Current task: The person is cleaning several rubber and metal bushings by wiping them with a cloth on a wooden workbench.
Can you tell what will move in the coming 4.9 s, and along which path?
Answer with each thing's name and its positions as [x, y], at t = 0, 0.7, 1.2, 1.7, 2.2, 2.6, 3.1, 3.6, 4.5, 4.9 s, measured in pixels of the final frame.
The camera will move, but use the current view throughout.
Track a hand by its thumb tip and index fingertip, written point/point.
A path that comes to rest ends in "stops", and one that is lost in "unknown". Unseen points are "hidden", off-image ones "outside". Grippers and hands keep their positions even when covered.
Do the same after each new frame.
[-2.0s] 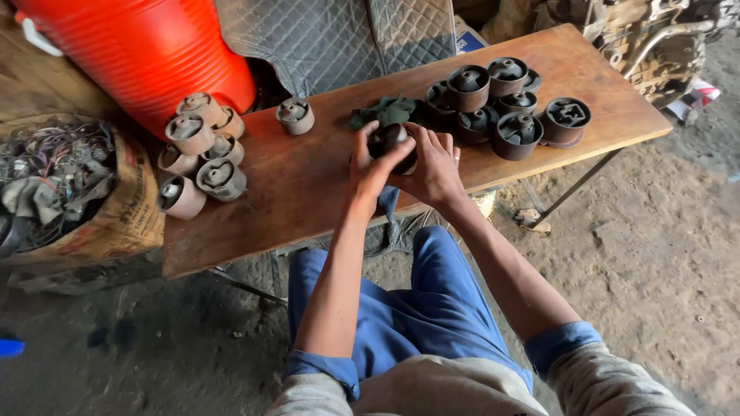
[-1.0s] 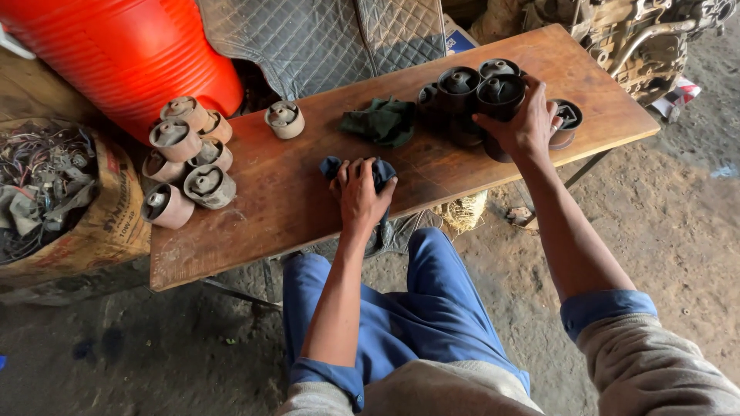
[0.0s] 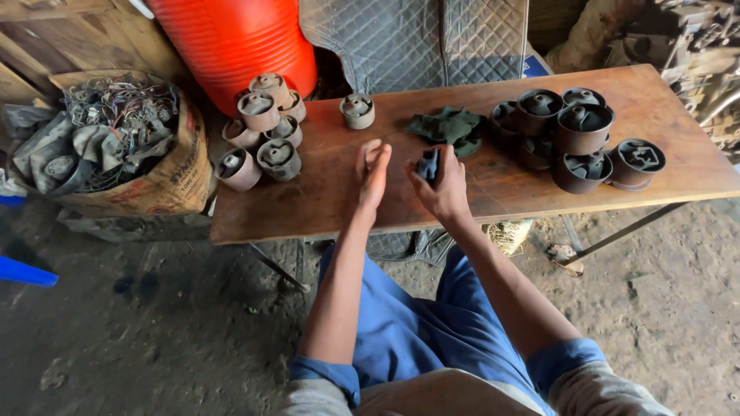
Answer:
dusty grey bushing: [279, 158] [286, 158] [354, 165] [406, 173] [403, 177] [391, 171] [390, 165] [390, 165] [390, 165] [390, 172]
blue cloth: [429, 166] [408, 190] [434, 175] [483, 166] [502, 173] stops
dark green cloth: [449, 128] [449, 128] [449, 128] [449, 128] [439, 125] [429, 128] [461, 132] [376, 158] [427, 136] [438, 169]
left hand: [389, 147]/[381, 141] [307, 170]/[279, 153] [370, 182]/[346, 138] [427, 192]/[386, 136] [416, 193]/[392, 158] [398, 189]/[382, 144] [410, 169]/[380, 147] [390, 161]/[383, 160] [411, 169]/[383, 151] [401, 182]/[381, 180]
right hand: [407, 167]/[430, 156] [395, 207]/[416, 179] [419, 170]/[431, 163] [477, 154]/[487, 153] [442, 144]/[456, 109] [435, 133]/[448, 132] [497, 103]/[473, 109] [376, 172]/[374, 147] [438, 123]/[431, 126] [454, 154]/[446, 155]

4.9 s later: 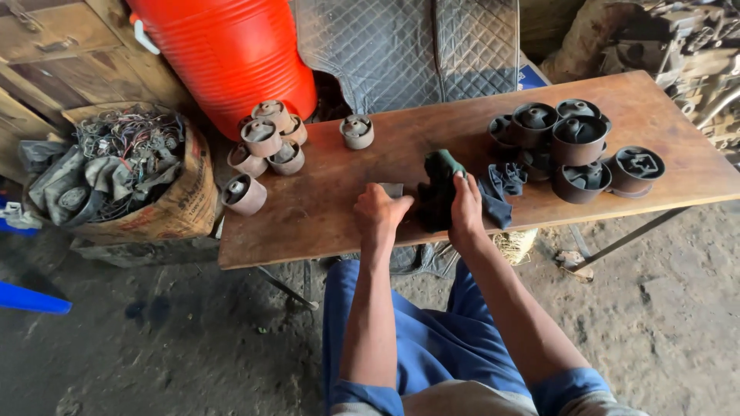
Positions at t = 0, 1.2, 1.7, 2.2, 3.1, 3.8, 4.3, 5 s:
dark green cloth: [438, 187] [381, 186] [382, 174] [430, 153] [431, 182] stops
left hand: [402, 202]/[382, 200] [395, 182]/[394, 189] [414, 191]/[398, 181] [417, 196]/[388, 177] [410, 194]/[385, 179] stops
right hand: [452, 174]/[445, 174] [389, 192]/[383, 173] [392, 163]/[398, 173] [453, 143]/[448, 138] [437, 185]/[438, 170] stops

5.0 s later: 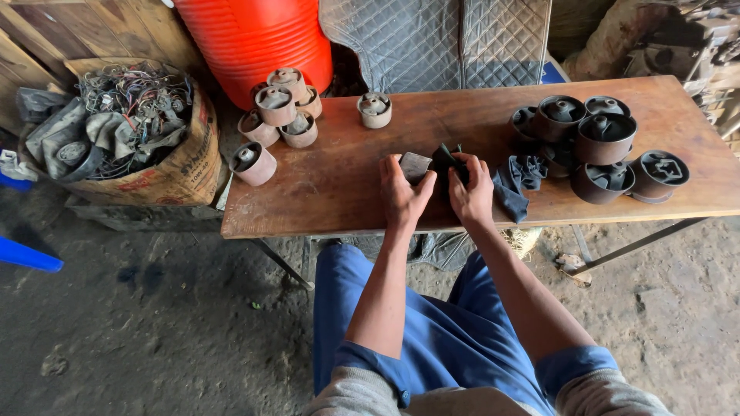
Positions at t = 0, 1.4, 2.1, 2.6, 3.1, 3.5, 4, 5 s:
dark green cloth: [447, 165] [446, 164] [454, 133] [409, 143] [424, 153] [415, 141] [430, 158] [397, 162]
left hand: [427, 176]/[402, 158] [427, 176]/[401, 157] [435, 170]/[413, 155] [398, 152]/[412, 161] [438, 172]/[417, 158] [428, 164]/[418, 158] [431, 170]/[406, 154] [428, 178]/[417, 178]
right hand: [452, 171]/[454, 155] [451, 171]/[452, 155] [457, 144]/[463, 122] [412, 165]/[407, 145] [415, 140]/[420, 159] [416, 158]/[414, 138] [437, 187]/[418, 176] [415, 170]/[402, 155]

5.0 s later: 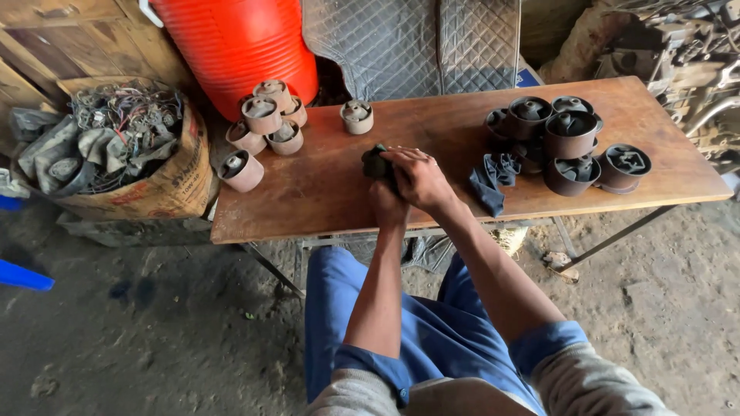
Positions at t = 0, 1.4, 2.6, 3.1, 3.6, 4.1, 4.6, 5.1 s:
dark green cloth: [377, 163] [374, 159] [396, 140] [380, 145] [381, 154] [389, 145] [449, 173] [418, 154]
left hand: [409, 178]/[399, 179] [406, 166]/[405, 171] [415, 165]/[393, 151] [402, 160]/[398, 166] [412, 174]/[400, 168] [415, 179]/[391, 157] [420, 144]/[412, 147] [388, 140]/[397, 155]
right hand: [394, 170]/[381, 156] [379, 165]/[378, 147] [406, 132]/[404, 133] [387, 140]/[388, 136] [390, 144]/[391, 142] [399, 132]/[400, 133] [470, 144]/[469, 142] [411, 165]/[404, 152]

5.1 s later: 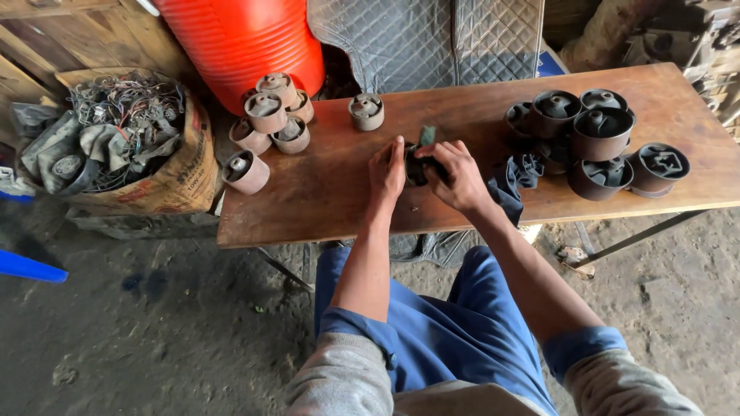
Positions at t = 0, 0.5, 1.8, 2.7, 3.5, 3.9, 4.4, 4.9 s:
dark green cloth: [430, 156] [423, 143] [456, 188] [438, 182] [422, 204] [422, 189] [418, 200] [435, 195]
right hand: [423, 168]/[416, 154] [428, 161]/[414, 158] [460, 167]/[457, 152] [433, 172]/[424, 154] [425, 190]/[422, 181] [422, 150]/[424, 139] [421, 181]/[410, 166] [433, 177]/[422, 169]

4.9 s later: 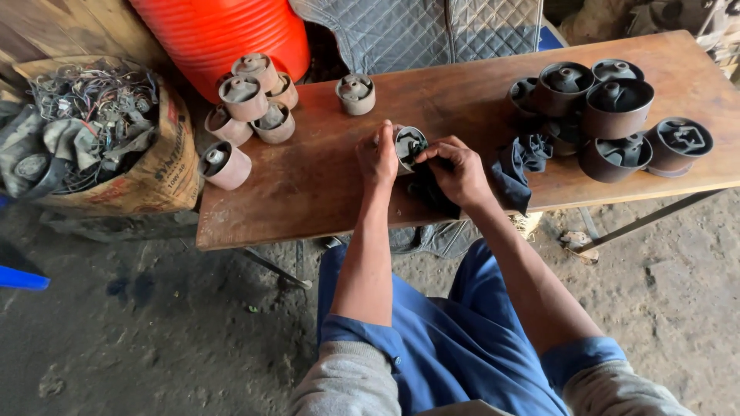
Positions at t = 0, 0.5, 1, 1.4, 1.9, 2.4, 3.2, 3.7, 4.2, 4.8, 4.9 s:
dark green cloth: [432, 185] [416, 188] [403, 199] [397, 194] [410, 202] [410, 189] [410, 183] [427, 187] [439, 166] [442, 158] [440, 160]
left hand: [388, 121]/[403, 129] [386, 120]/[401, 125] [384, 117]/[395, 127] [384, 122]/[396, 135] [389, 120]/[397, 128] [387, 121]/[400, 130] [387, 119]/[401, 128] [389, 122]/[405, 128] [386, 124]/[393, 137] [393, 122]/[392, 151] [393, 118]/[391, 146]
right hand: [429, 165]/[417, 157] [426, 167]/[421, 149] [410, 175]/[401, 159] [394, 164]/[394, 138] [418, 184]/[403, 166] [416, 179]/[404, 167] [410, 163]/[400, 154] [432, 174]/[425, 166] [424, 137]/[419, 125] [419, 134]/[422, 126] [417, 136]/[422, 129]

